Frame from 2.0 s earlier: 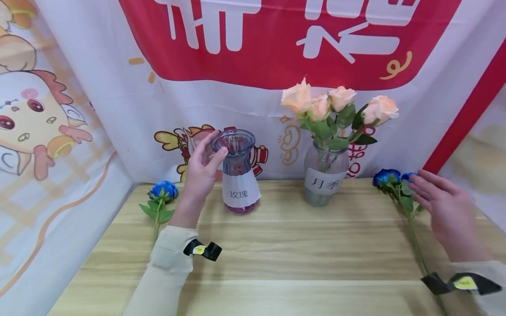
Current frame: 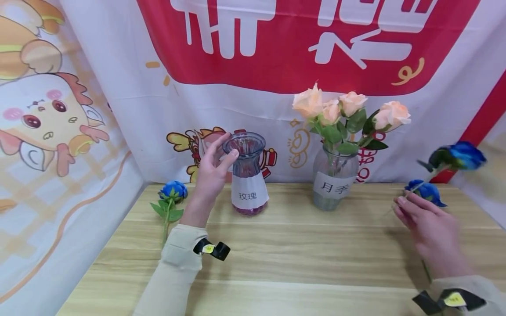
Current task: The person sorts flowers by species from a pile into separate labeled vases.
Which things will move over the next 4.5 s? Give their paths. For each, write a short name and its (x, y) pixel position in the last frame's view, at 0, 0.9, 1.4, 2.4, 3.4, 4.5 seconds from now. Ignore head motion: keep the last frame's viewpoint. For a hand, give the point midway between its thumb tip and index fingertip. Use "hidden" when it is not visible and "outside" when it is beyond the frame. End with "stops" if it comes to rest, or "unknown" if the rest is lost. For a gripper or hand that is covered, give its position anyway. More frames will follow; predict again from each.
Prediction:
dark blue rose: (437, 170) (418, 199) (391, 187) (348, 137) (268, 125) (263, 143)
right hand: (393, 192) (358, 175) (337, 160) (289, 138) (254, 136) (321, 177)

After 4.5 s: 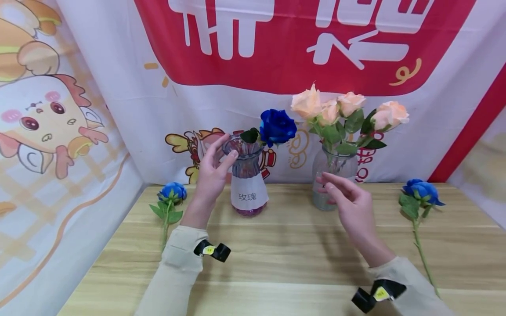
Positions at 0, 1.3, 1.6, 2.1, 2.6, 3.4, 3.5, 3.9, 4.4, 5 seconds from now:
blue rose: (415, 219) (415, 219) (415, 219) (415, 220) (412, 217) (422, 189) (424, 187) (428, 185) (421, 175) (400, 168)
right hand: (321, 177) (413, 209) (417, 218) (412, 222) (409, 221) (402, 196) (399, 193) (395, 178) (382, 167) (360, 159)

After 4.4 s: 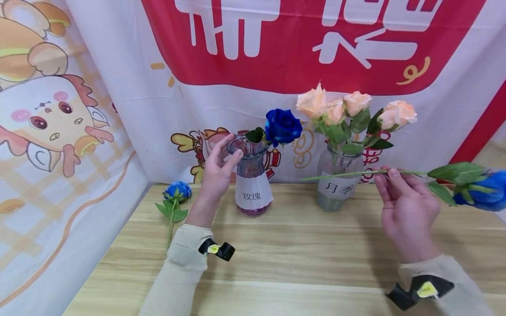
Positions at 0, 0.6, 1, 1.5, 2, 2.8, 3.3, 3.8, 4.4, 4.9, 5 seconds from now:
blue rose: (429, 176) (406, 168) (396, 166) (382, 163) (362, 154) (335, 130) (290, 126) (285, 131) stops
left hand: (233, 141) (234, 141) (233, 142) (233, 142) (234, 142) (234, 142) (234, 142) (234, 142) (233, 142) (213, 152) (201, 160)
right hand: (389, 167) (366, 158) (353, 154) (341, 151) (316, 143) (291, 130) (263, 140) (263, 155) (260, 176) stops

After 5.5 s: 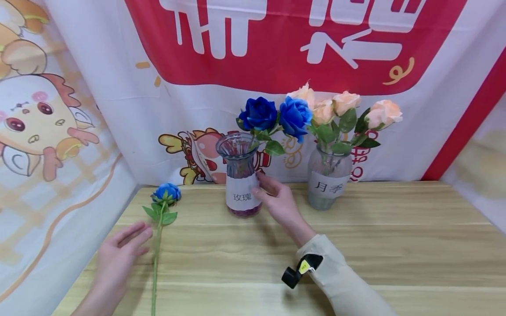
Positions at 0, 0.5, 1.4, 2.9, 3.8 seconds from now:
blue rose: (161, 217) (161, 217) (169, 197) (149, 135) hidden
left hand: (149, 223) (151, 240) (174, 204) (185, 130) unknown

